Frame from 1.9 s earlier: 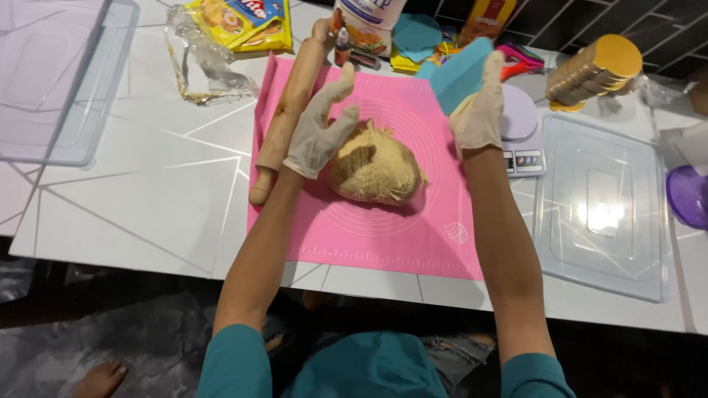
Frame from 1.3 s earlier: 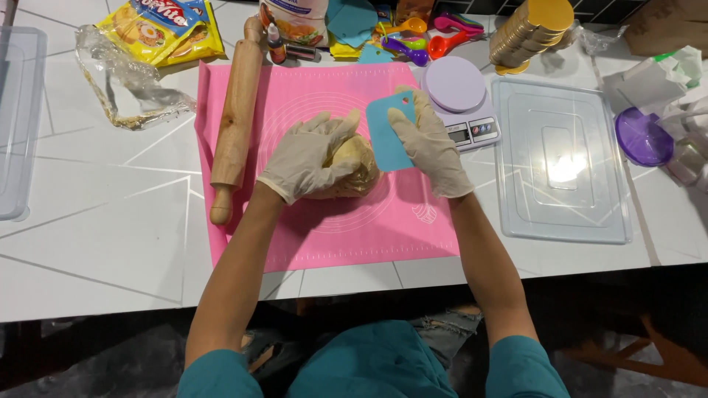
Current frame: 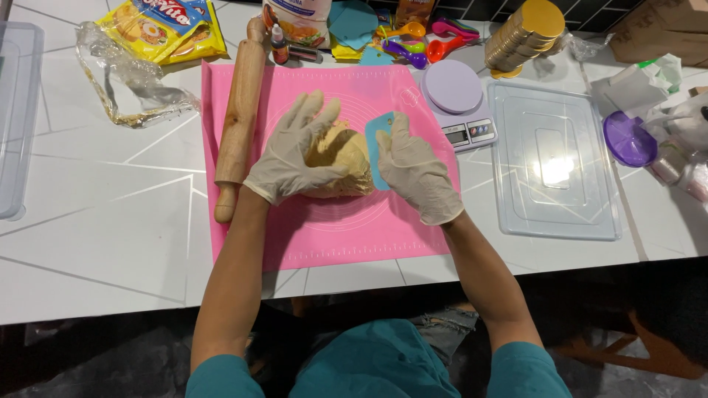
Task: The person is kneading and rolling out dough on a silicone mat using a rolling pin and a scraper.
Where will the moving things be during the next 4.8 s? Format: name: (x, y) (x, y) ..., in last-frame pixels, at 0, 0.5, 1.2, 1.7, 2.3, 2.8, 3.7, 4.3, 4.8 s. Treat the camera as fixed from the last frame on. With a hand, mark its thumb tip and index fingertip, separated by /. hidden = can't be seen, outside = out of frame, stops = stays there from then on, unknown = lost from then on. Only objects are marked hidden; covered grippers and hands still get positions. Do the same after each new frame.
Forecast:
blue plastic dough scraper: (381, 150) (385, 151) (359, 135) (358, 134) (363, 136) (379, 168) (370, 156) (364, 136) (364, 83)
large lump of dough: (334, 161) (339, 160) (335, 153) (337, 153) (338, 156) (335, 157) (337, 153) (334, 149) (332, 144)
left hand: (347, 184)/(337, 107) (358, 182)/(356, 121) (365, 185)/(348, 113) (357, 192)/(346, 117) (356, 189)/(351, 123) (351, 192)/(351, 127) (353, 197)/(348, 120) (363, 196)/(336, 112) (364, 191)/(331, 112)
right hand: (372, 158)/(381, 125) (382, 157)/(395, 121) (358, 132)/(381, 107) (351, 106)/(357, 81) (360, 122)/(373, 97) (376, 161)/(395, 135) (391, 150)/(376, 160) (367, 109)/(363, 81) (369, 69)/(377, 34)

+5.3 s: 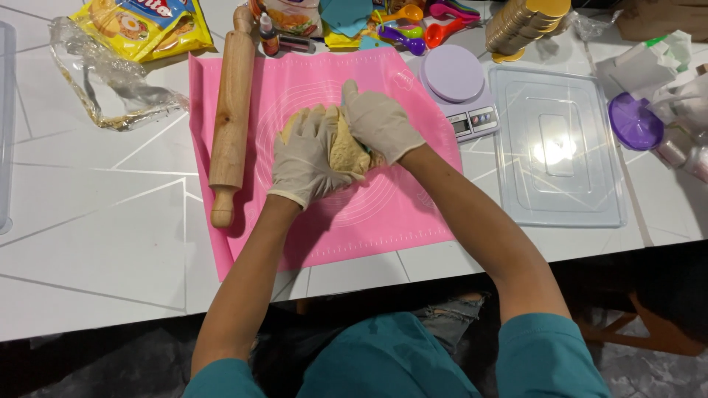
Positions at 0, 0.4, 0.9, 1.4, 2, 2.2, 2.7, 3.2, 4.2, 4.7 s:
blue plastic dough scraper: (364, 144) (387, 200) (362, 118) (379, 183) (398, 106) (388, 104) (383, 111) stops
large lump of dough: (335, 146) (334, 143) (332, 146) (330, 145) (327, 147) (326, 145) (315, 135) (296, 134) (286, 145) (289, 140)
left hand: (355, 184)/(334, 109) (358, 177)/(332, 105) (349, 184)/(332, 112) (349, 182)/(334, 112) (345, 174)/(326, 118) (337, 177)/(332, 116) (326, 150)/(316, 106) (312, 115)/(303, 91) (228, 122)/(219, 45) (218, 69)/(237, 42)
right hand: (349, 113)/(354, 85) (383, 192)/(389, 164) (368, 111)/(373, 82) (366, 147)/(358, 114) (401, 81)/(414, 66) (393, 92)/(407, 67) (401, 83)/(418, 59) (290, 200)/(294, 86) (278, 192)/(292, 101) (275, 179)/(304, 82)

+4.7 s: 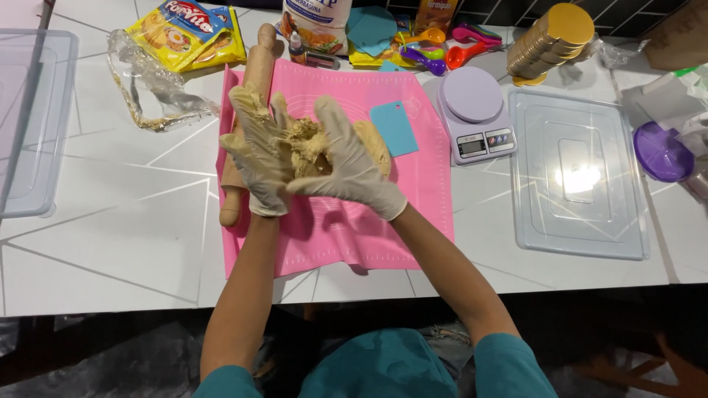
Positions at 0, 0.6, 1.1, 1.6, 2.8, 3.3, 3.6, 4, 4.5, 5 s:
large lump of dough: (306, 149) (309, 157) (302, 160) (331, 123) (466, 38) (284, 58) (226, 52) (206, 75) (209, 94) (209, 94)
pink silicone baking mat: (338, 166) (338, 166) (338, 166) (338, 166) (325, 154) (321, 155) (323, 157) (323, 160) stops
left hand: (247, 81)/(266, 57) (154, 152)/(163, 96) (194, 138)/(202, 99) (248, 131)/(216, 92) (322, 149)/(281, 93) (340, 163)/(317, 131) (333, 160)/(312, 144) (330, 164)/(313, 136) (327, 158)/(307, 115) (331, 161)/(308, 113)
right hand: (291, 185)/(325, 96) (295, 197)/(317, 123) (282, 204)/(295, 123) (325, 107)/(330, 92) (369, 111)/(374, 110) (268, 37)/(281, 44) (242, 21)/(258, 33) (163, 46)/(185, 44) outside (444, 1)/outside

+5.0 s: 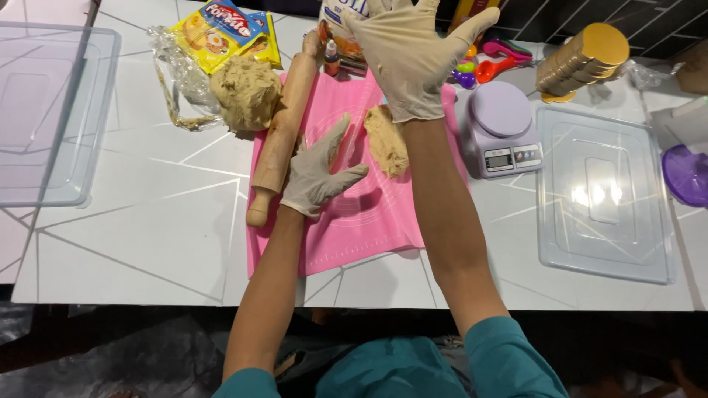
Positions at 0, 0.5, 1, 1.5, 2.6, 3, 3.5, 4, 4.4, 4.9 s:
small oblong piece of dough: (386, 140) (386, 140) (386, 140) (386, 140) (386, 140) (386, 140) (386, 140) (386, 140) (415, 155) (409, 153)
pink silicone baking mat: (354, 168) (362, 169) (362, 171) (367, 171) (359, 169) (357, 168) (376, 172) stops
left hand: (366, 167)/(345, 119) (383, 171)/(377, 156) (377, 176)/(389, 178) (397, 212)/(371, 144) (363, 154)/(334, 115) (361, 160)/(336, 121) (361, 160)/(340, 125) (368, 177)/(347, 131) (370, 179)/(347, 132) (447, 293)/(425, 221)
right hand: (499, 18)/outside (438, 71)/(402, 43) (517, 89)/(435, 28) (431, 143)/(451, 136) (452, 184)/(476, 189) (456, 188)/(466, 192) (480, 213)/(493, 223) (422, 168)/(452, 161) (395, 181)/(449, 138) (401, 171)/(426, 145)

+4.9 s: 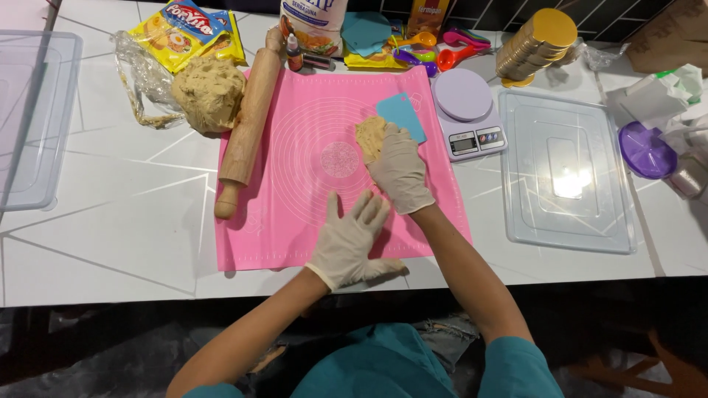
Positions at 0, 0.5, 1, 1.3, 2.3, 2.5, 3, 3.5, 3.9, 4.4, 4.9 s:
small oblong piece of dough: (374, 142) (382, 146) (384, 138) (360, 150) (361, 153) (361, 153) (358, 144) (360, 146) (352, 150) stops
left hand: (408, 270)/(387, 204) (403, 275)/(403, 215) (404, 276)/(402, 216) (404, 277)/(400, 219) (394, 200)/(375, 155) (382, 224)/(381, 208) (400, 173)/(396, 133) (370, 139)/(363, 102) (354, 129)/(307, 30) (340, 132)/(312, 89) (280, 125)/(236, 115)
right hand: (366, 159)/(388, 133) (373, 144)/(390, 111) (383, 114)/(389, 106) (364, 120)/(368, 91) (384, 152)/(397, 125) (394, 151)/(405, 122) (391, 158)/(402, 147) (399, 151)/(408, 143) (405, 145)/(411, 138) (408, 141)/(416, 132) (403, 146)/(418, 144)

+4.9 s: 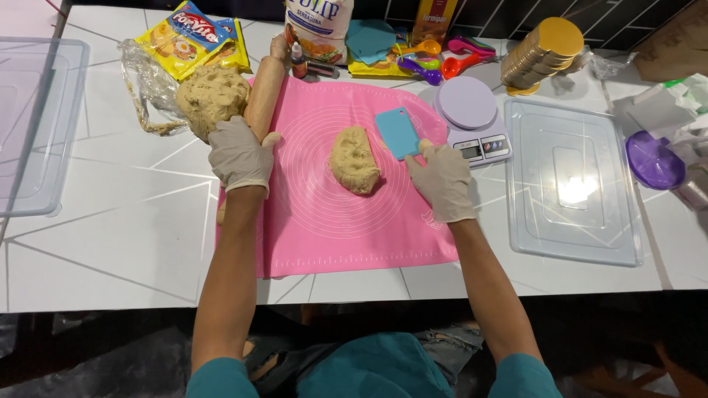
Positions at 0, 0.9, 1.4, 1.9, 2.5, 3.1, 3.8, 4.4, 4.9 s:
wooden rolling pin: (253, 125) (244, 129) (314, 144) (336, 159) (347, 137) (351, 164) (344, 126) (349, 107) (350, 105)
left hand: (283, 133)/(240, 124) (269, 137)/(231, 129) (311, 170)/(302, 126) (324, 178)/(301, 157) (320, 94)/(306, 97) (325, 150)/(308, 116) (314, 59)/(298, 36) (334, 81)/(310, 55) (331, 111)/(313, 89)
right hand: (406, 155)/(422, 153) (393, 123)/(406, 101) (427, 112)/(438, 92) (384, 148)/(397, 160) (389, 90)/(401, 72) (387, 151)/(400, 118) (397, 64)/(412, 41) (371, 78)/(384, 56) (374, 116)/(386, 80)

